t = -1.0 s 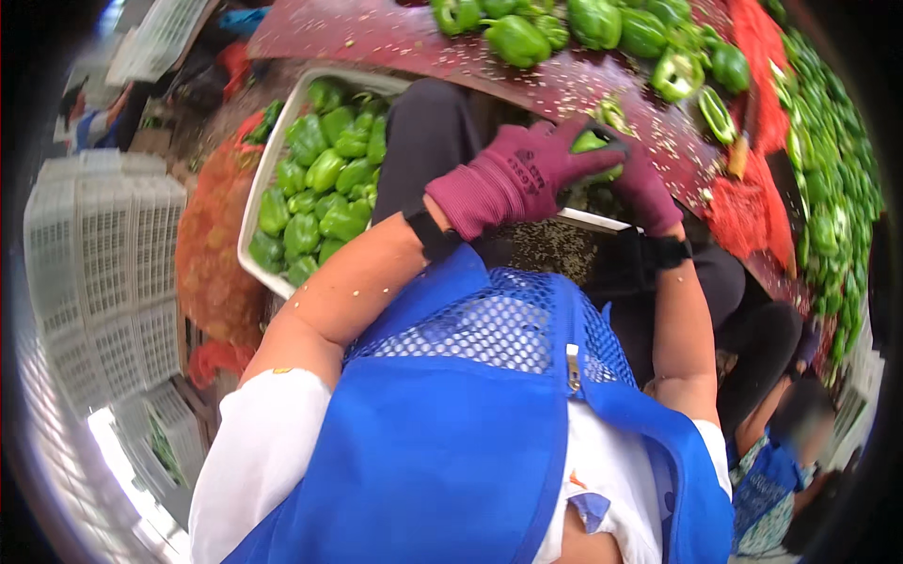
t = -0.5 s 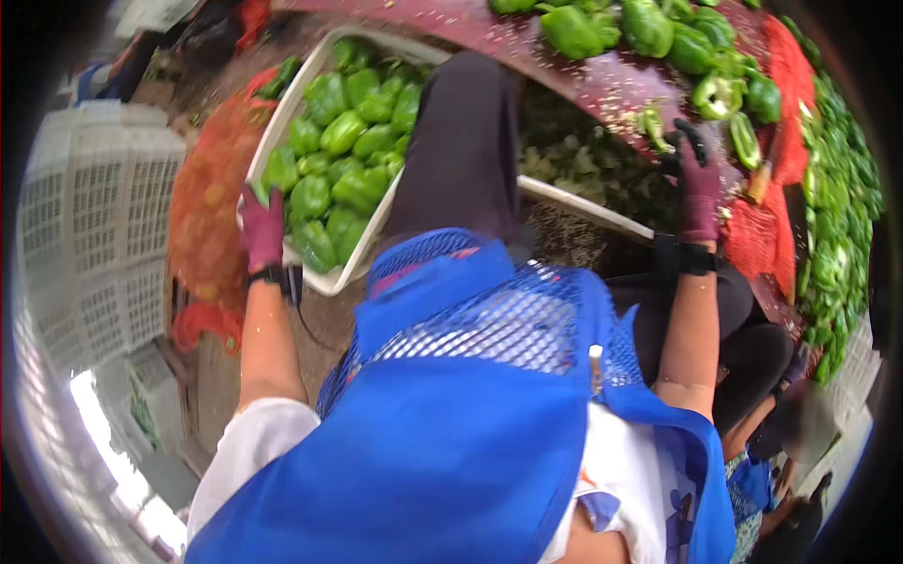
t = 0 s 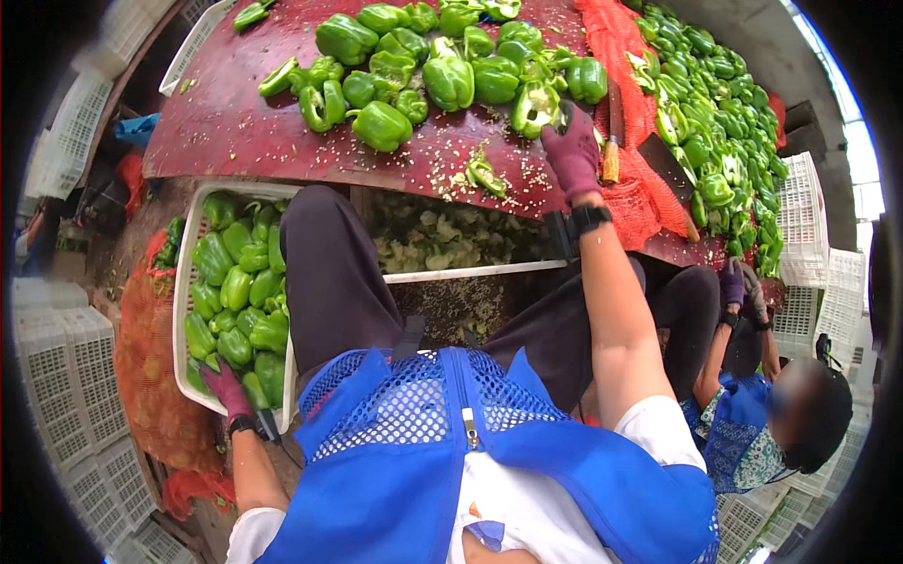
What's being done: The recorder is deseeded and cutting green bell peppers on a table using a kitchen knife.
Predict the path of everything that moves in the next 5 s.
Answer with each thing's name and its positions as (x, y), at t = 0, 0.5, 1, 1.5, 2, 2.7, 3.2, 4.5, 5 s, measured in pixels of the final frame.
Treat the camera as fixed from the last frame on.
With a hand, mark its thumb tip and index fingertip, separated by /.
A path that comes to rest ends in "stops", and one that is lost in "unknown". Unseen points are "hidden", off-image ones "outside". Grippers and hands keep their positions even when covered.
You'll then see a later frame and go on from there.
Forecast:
split green bell pepper: (536, 109) (527, 115) (459, 195) (453, 225) (452, 223) (415, 195) (439, 204) (430, 182) (274, 192)
pale pepper seed core: hidden hidden hidden hidden (476, 208) (525, 166) hidden hidden hidden
left hand: (219, 356)/(199, 362) (202, 306)/(171, 296) (457, 205)/(441, 172) (441, 220)/(450, 206) (413, 214)/(431, 210) (390, 202)/(403, 185) (427, 227)/(419, 186) (411, 198)/(402, 155) (256, 223)/(252, 174)
right hand: (542, 125)/(566, 100) (526, 116)/(550, 99) (445, 206)/(466, 168) (451, 218)/(464, 190) (476, 201)/(468, 193) (539, 152)/(517, 151) (445, 199)/(454, 188) (475, 176)/(472, 177) (485, 183)/(474, 175)

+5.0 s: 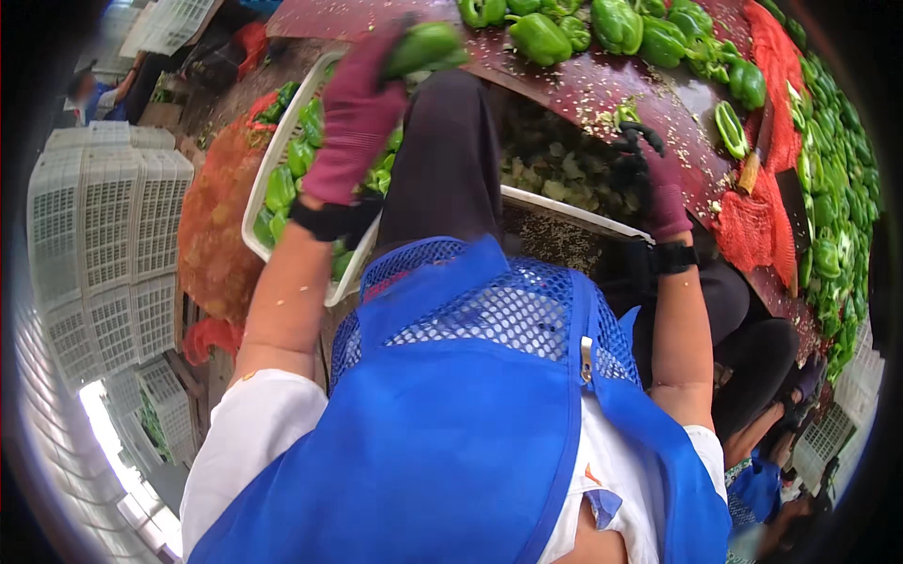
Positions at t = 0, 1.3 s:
split green bell pepper: (423, 49) (471, 126)
left hand: (392, 76)/(405, 26) (435, 133)/(461, 100)
right hand: (636, 135)/(627, 124) (652, 168)/(663, 150)

